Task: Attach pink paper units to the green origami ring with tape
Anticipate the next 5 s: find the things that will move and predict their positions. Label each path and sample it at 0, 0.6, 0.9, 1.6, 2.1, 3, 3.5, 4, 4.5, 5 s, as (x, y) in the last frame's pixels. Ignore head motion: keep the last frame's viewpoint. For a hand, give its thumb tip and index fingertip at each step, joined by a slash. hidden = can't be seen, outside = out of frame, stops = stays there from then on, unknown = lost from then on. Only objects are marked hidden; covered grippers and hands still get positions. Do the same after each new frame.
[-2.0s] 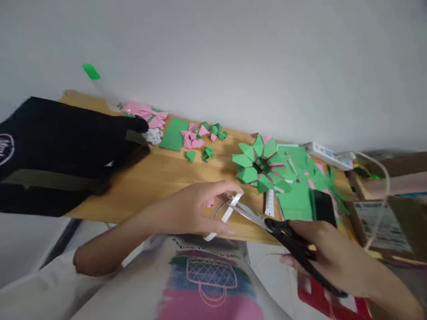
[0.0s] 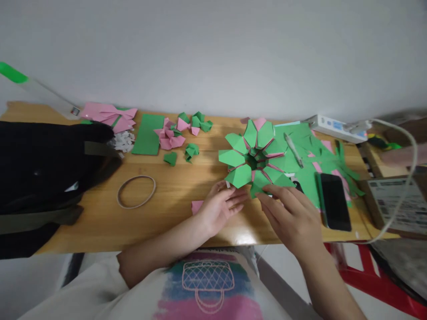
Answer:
green origami ring: (256, 159) (256, 164) (256, 166) (255, 166) (254, 165) (253, 165) (254, 165) (254, 166) stops
left hand: (240, 190)/(233, 186) (259, 197)/(250, 179) (260, 200)/(250, 181) (258, 199)/(254, 185) (263, 198)/(251, 187) (263, 200)/(256, 183) (265, 201)/(259, 184) (271, 194)/(260, 181) (267, 200)/(255, 183) (259, 204)/(250, 198)
right hand: (262, 198)/(257, 196) (262, 209)/(262, 208) (263, 205)/(265, 205) (266, 211)/(272, 207) (263, 208)/(265, 204) (263, 203)/(283, 188) (265, 202)/(289, 190) (265, 204)/(288, 194) (261, 204)/(289, 192) (269, 211)/(269, 213)

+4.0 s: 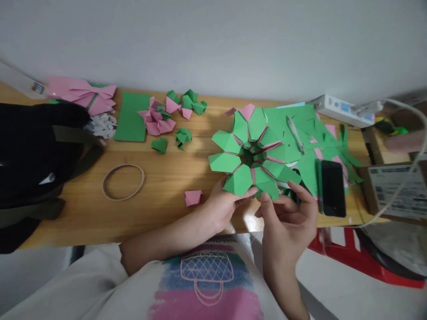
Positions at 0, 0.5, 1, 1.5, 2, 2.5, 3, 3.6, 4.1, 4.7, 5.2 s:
green origami ring: (252, 154) (253, 155) (252, 157) (255, 160) (249, 160) (249, 160) (250, 159) (254, 160) (257, 160) (254, 165) (252, 164)
small piece of white tape: hidden hidden hidden hidden hidden hidden hidden hidden (263, 209) (276, 211) (263, 206)
left hand: (270, 185)/(259, 170) (265, 192)/(253, 172) (256, 195)/(247, 189) (258, 204)/(250, 196) (256, 201)/(248, 194) (255, 201)/(244, 195) (257, 203)/(245, 194) (264, 205)/(254, 195) (263, 206)/(252, 198) (267, 207)/(260, 192) (266, 202)/(257, 198)
right hand: (262, 195)/(288, 184) (259, 194)/(289, 182) (266, 201)/(266, 203) (260, 200)/(258, 195) (259, 200)/(257, 196) (254, 202)/(253, 209) (255, 202)/(254, 210) (258, 206)/(262, 214) (266, 212)/(266, 218) (279, 220)/(280, 225) (268, 211)/(267, 215)

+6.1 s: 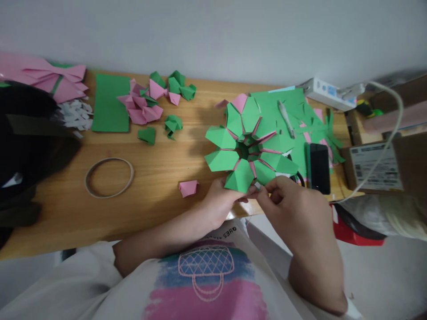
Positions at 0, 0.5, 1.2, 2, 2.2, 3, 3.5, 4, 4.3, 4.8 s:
green origami ring: (248, 148) (247, 147) (247, 144) (246, 140) (247, 139) (242, 136) (240, 126) (239, 126) (239, 120) (243, 119)
small piece of white tape: (258, 186) (257, 188) (256, 183) (255, 177) (256, 174) (253, 171) (266, 152) (280, 134) (282, 132) (286, 132)
left hand: (267, 186)/(254, 180) (261, 182)/(251, 179) (261, 177)/(246, 180) (260, 171)/(246, 173) (260, 169)/(247, 169) (183, 195)/(184, 193) (131, 188)/(135, 183) (148, 174)/(152, 172) (275, 159)/(277, 156) (275, 148)/(274, 151)
right hand: (261, 190)/(266, 197) (257, 193)/(264, 199) (254, 180)/(251, 202) (262, 181)/(252, 190) (261, 179)/(251, 187) (266, 169)/(269, 163) (259, 143)/(265, 134) (276, 153)/(276, 152) stops

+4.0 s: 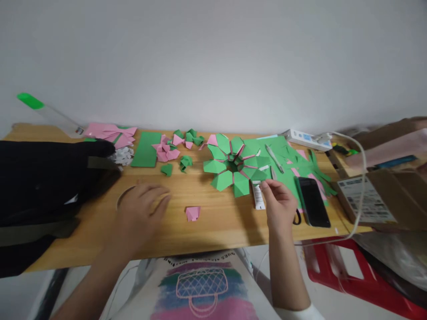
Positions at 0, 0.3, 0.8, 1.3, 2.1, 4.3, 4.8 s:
black-handled scissors: (294, 209) (294, 209) (294, 209) (294, 209) (294, 209) hidden (248, 228)
thin roll of white tape: (132, 201) (132, 201) (132, 201) (153, 203) (192, 239) (187, 210) (185, 214)
left hand: (168, 194)/(169, 194) (258, 185)/(261, 184) (257, 177)/(259, 180) (153, 216)/(155, 220) (189, 245)/(194, 234) (190, 207)/(192, 190) (188, 210)/(196, 191)
right hand: (262, 182)/(264, 182) (261, 182)/(261, 182) (264, 182)/(262, 182) (268, 199)/(261, 205) (209, 219)/(199, 208) unknown

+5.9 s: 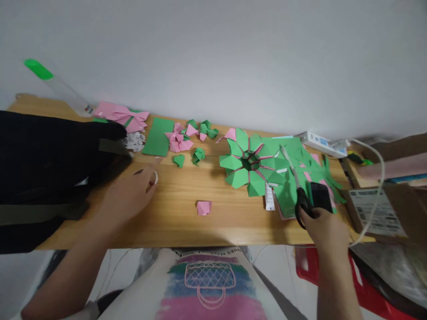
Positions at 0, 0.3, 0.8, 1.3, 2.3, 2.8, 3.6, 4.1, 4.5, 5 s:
black-handled scissors: (300, 194) (292, 200) (297, 196) stops
small piece of white tape: (157, 160) (200, 198) (247, 207) (260, 228) hidden hidden hidden hidden hidden hidden
left hand: (163, 185)/(170, 164) (193, 201)/(198, 196) (238, 211)/(244, 203) (240, 203)/(244, 198) (262, 189)/(255, 195) (265, 190)/(259, 194) (266, 192)/(261, 194) (263, 191)/(256, 194) (262, 190)/(258, 197) (261, 189)/(258, 192)
right hand: (298, 208)/(304, 217) (293, 209)/(293, 212) (253, 215)/(249, 210) (263, 228)/(263, 234) (261, 202)/(279, 184) (263, 196)/(283, 179) (264, 195)/(284, 183) (263, 197)/(288, 191) (262, 193)/(287, 189) (263, 192)/(286, 191)

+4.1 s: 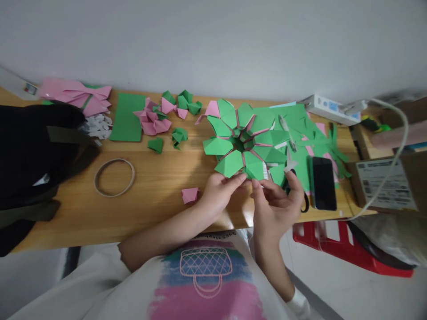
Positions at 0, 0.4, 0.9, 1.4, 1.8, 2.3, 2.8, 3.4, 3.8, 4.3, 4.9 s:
left hand: (251, 175)/(245, 178) (251, 174)/(247, 181) (250, 173)/(247, 175) (251, 173)/(246, 171) (252, 170)/(248, 177) (252, 171)/(247, 174) (252, 171)/(247, 171) (259, 178)/(251, 179) (250, 174)/(248, 178) (243, 181)/(240, 180) (246, 177)/(242, 183)
right hand: (253, 181)/(283, 173) (252, 177)/(282, 170) (252, 176)/(281, 172) (254, 177)/(282, 171) (254, 181)/(255, 185) (248, 176)/(252, 184) (246, 175)/(250, 184) (251, 189)/(254, 191) (248, 189)/(252, 192) (249, 181)/(255, 198) (243, 185)/(247, 198)

